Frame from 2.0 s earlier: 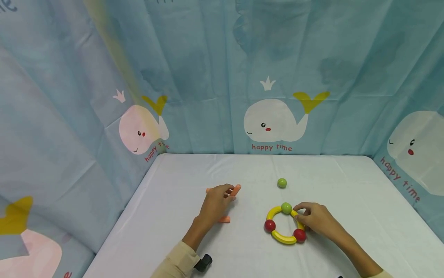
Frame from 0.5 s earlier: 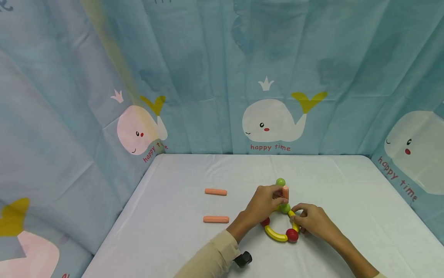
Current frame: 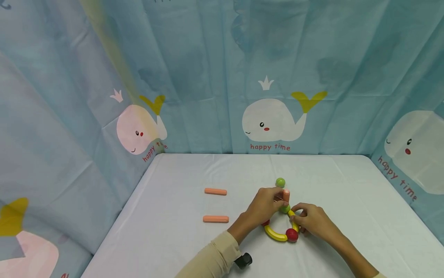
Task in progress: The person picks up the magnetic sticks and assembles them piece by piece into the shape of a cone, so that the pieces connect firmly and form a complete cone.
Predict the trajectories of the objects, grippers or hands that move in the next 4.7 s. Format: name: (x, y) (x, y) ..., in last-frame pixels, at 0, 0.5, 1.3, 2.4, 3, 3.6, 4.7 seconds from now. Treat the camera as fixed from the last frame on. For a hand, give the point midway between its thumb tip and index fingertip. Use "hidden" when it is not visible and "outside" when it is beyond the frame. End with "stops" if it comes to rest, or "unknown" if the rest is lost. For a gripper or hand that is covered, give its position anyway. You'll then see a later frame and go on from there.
orange magnetic stick: (216, 219) (216, 219) (224, 219) (224, 211) (238, 198) (256, 195) (267, 199)
left hand: (285, 202) (278, 204) (226, 221) (224, 212) (236, 202) (254, 198) (264, 204)
right hand: (288, 219) (288, 219) (283, 210) (288, 214) stops

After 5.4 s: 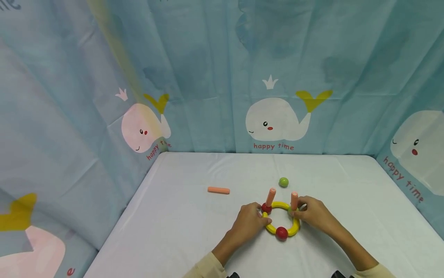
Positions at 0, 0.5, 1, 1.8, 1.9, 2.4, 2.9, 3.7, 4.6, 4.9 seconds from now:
orange magnetic stick: (294, 202) (296, 207) (292, 212) (293, 211) (293, 213) (287, 220) (281, 220) stops
orange magnetic stick: (271, 197) (274, 191) (277, 191) (278, 191) (280, 191) (289, 198) (293, 202) stops
orange magnetic stick: (219, 190) (219, 190) (219, 190) (219, 190) (219, 190) (219, 190) (219, 190) (219, 190) (228, 187) (242, 187)
left hand: (263, 217) (261, 208) (262, 205) (259, 219) (259, 219) (258, 212) (257, 206) (212, 192) (222, 193) (239, 193)
right hand: (288, 213) (290, 221) (293, 228) (282, 208) (283, 209) (287, 217) (289, 222) stops

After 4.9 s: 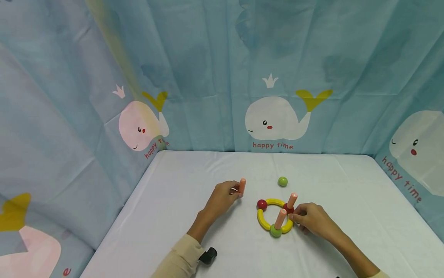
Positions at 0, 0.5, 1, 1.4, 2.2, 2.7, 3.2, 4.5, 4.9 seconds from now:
orange magnetic stick: (241, 187) (262, 190) (266, 196) stops
green magnetic ball: (282, 181) (282, 181) (282, 181) (282, 181) (282, 181) (282, 181) (283, 181) (297, 182) (295, 185)
left hand: (238, 193) (260, 197) (263, 202) (263, 204) stops
right hand: (287, 221) (287, 220) (287, 220) (287, 220) (293, 202) (286, 184) (279, 184) (294, 183) (292, 186)

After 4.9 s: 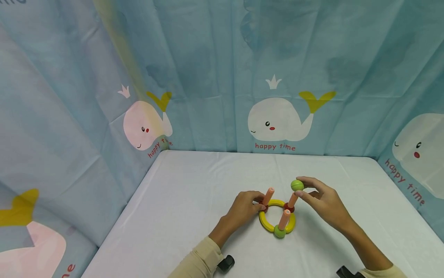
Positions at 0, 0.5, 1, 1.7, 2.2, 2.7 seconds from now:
green magnetic ball: (297, 185) (293, 188) (290, 187) (280, 189) stops
left hand: (263, 206) (263, 205) (269, 197) stops
right hand: (294, 187) (290, 190) (288, 189) (278, 191) (288, 200) (278, 228)

